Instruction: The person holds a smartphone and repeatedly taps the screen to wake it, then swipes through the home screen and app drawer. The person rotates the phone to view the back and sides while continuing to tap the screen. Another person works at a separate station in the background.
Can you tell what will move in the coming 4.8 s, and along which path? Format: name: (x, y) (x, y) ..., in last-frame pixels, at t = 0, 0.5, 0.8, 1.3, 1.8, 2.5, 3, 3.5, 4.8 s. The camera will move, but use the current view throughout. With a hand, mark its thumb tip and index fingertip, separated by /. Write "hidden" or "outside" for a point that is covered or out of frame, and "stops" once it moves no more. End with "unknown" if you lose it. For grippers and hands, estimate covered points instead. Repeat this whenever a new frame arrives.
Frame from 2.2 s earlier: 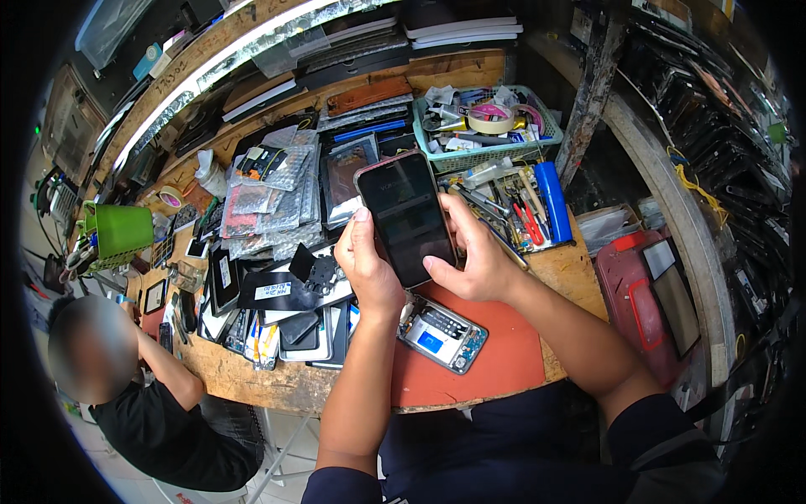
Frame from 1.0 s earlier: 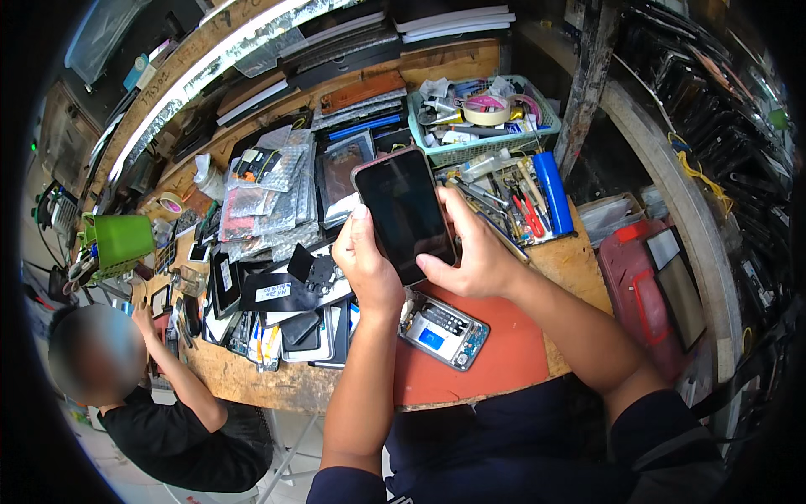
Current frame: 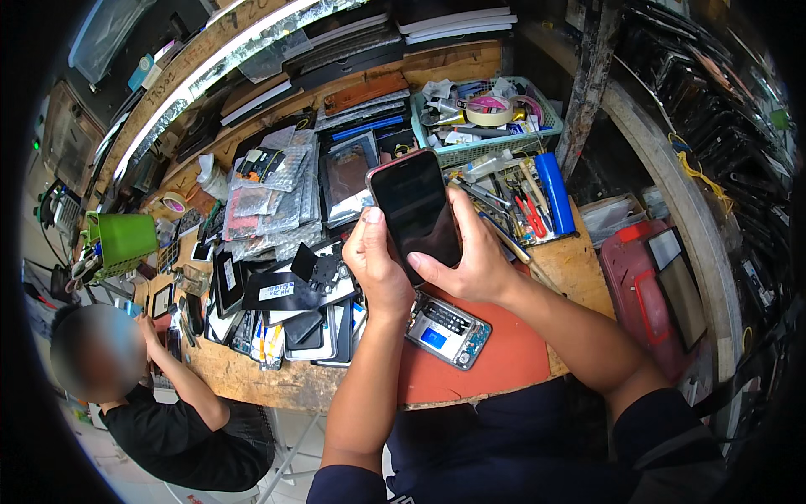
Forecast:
left hand: (366, 213)/(395, 201) (352, 206)/(383, 201) (353, 209)/(386, 200) (358, 210)/(389, 207) (360, 210)/(389, 203) (358, 212)/(388, 207) (353, 209)/(384, 203) stops
right hand: (414, 261)/(431, 191) (442, 247)/(427, 190) (441, 247)/(426, 194) (436, 252)/(427, 197) (415, 271)/(427, 183) (423, 260)/(422, 190) (430, 259)/(426, 187) (441, 255)/(429, 189) (443, 260)/(427, 194)

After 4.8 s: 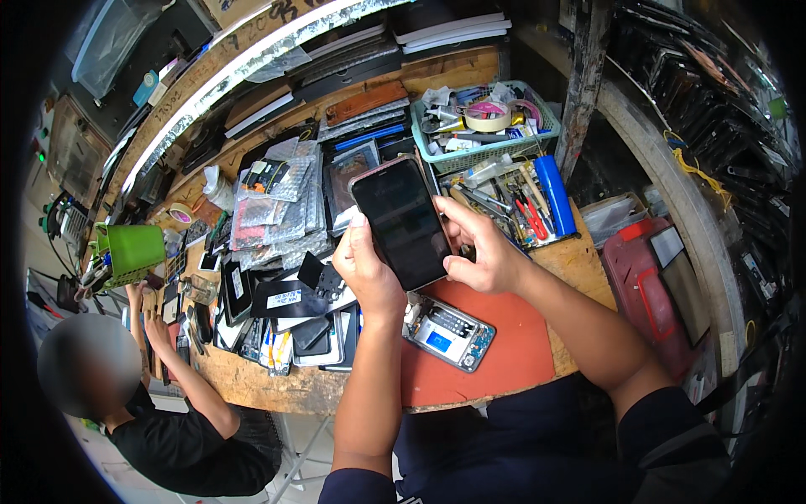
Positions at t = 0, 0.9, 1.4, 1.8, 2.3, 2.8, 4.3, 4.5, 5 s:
left hand: (354, 216)/(385, 211) (372, 220)/(397, 216) (375, 217)/(399, 226) (373, 216)/(400, 222) (367, 216)/(397, 218) stops
right hand: (447, 264)/(429, 200) (444, 241)/(439, 229) (447, 234)/(445, 231) (446, 235)/(446, 233) (444, 245)/(436, 230) (442, 248)/(434, 225) stops

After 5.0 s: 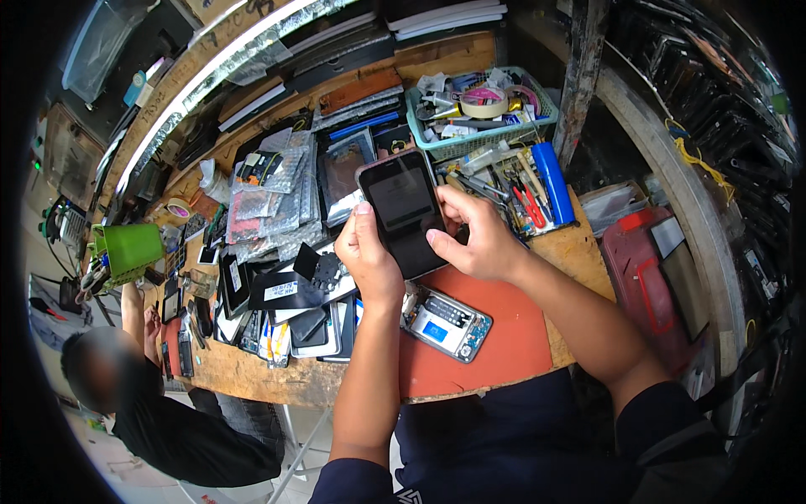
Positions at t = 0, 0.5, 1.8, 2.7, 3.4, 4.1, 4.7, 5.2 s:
left hand: (360, 204)/(390, 203) (360, 204)/(390, 209) (366, 204)/(390, 217) (363, 205)/(391, 206) (368, 208)/(392, 225) (348, 202)/(382, 196) (362, 212)/(390, 201) (352, 205)/(384, 197)
right hand: (432, 238)/(430, 217) (433, 238)/(429, 214) (434, 234)/(438, 218) (429, 231)/(434, 216) (421, 250)/(425, 200) (438, 251)/(420, 194) (423, 253)/(424, 200) (431, 258)/(423, 189)

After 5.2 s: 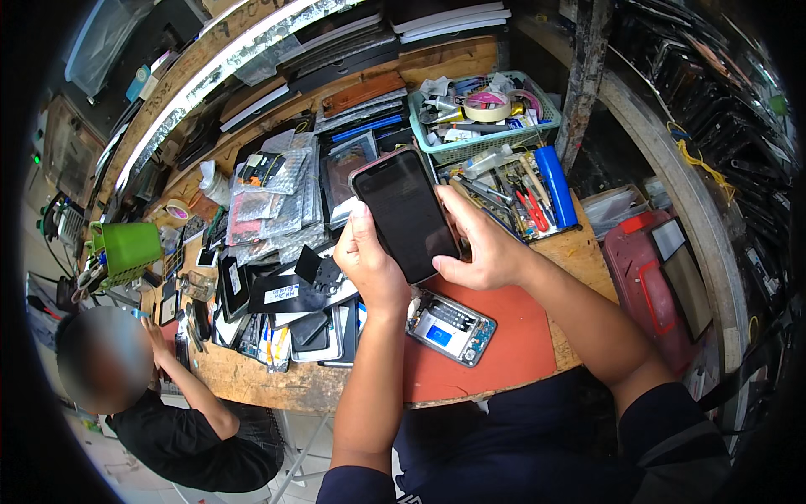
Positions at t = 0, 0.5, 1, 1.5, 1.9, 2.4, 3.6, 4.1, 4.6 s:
right hand: (434, 261)/(426, 192) (437, 260)/(424, 188) (442, 248)/(423, 193) (437, 243)/(423, 206) (421, 262)/(422, 194) (433, 265)/(428, 188) (442, 234)/(438, 219) stops

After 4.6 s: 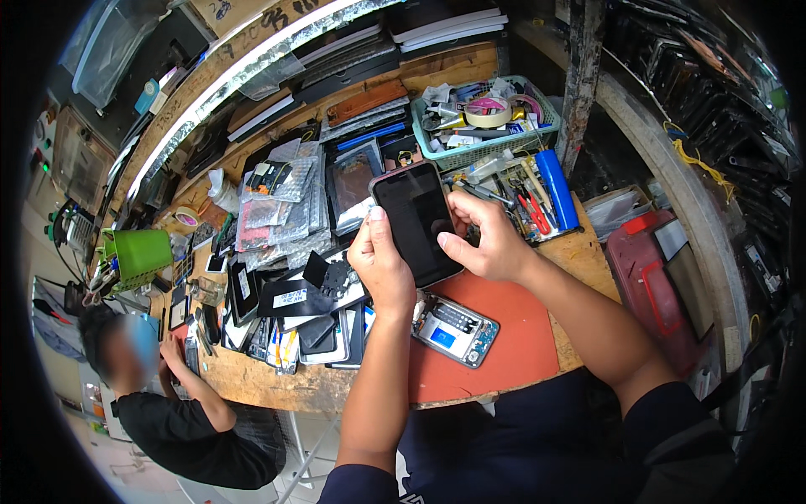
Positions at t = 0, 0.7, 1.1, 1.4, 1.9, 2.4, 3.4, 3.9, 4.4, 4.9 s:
right hand: (442, 239)/(445, 228) (433, 253)/(436, 220) (432, 252)/(443, 224) (433, 253)/(443, 225) (440, 250)/(441, 226) (441, 236)/(422, 210) (443, 217)/(424, 204) (448, 228)/(424, 206) (451, 206)/(427, 201) (426, 266)/(432, 187)

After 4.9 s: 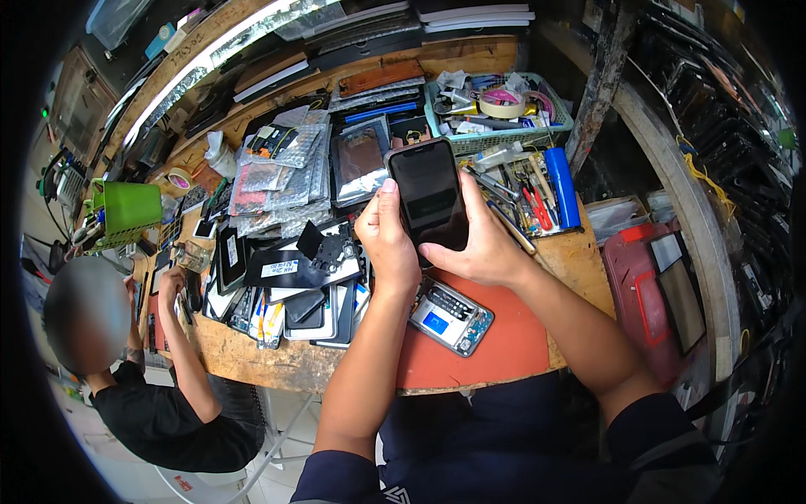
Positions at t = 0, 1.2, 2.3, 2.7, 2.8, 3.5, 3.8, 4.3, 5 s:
left hand: (386, 183)/(413, 181) (367, 183)/(393, 179) (376, 183)/(401, 186) (378, 182)/(403, 191) (380, 182)/(404, 192) (383, 182)/(408, 197) (383, 181)/(408, 197) (384, 180)/(410, 189) (382, 180)/(406, 186)
right hand: (427, 247)/(442, 168) (448, 251)/(440, 173) (454, 229)/(436, 181) (455, 221)/(437, 184) (457, 217)/(438, 184) (460, 211)/(440, 191) (461, 204)/(442, 189) (460, 199)/(448, 188) (457, 198)/(450, 189)

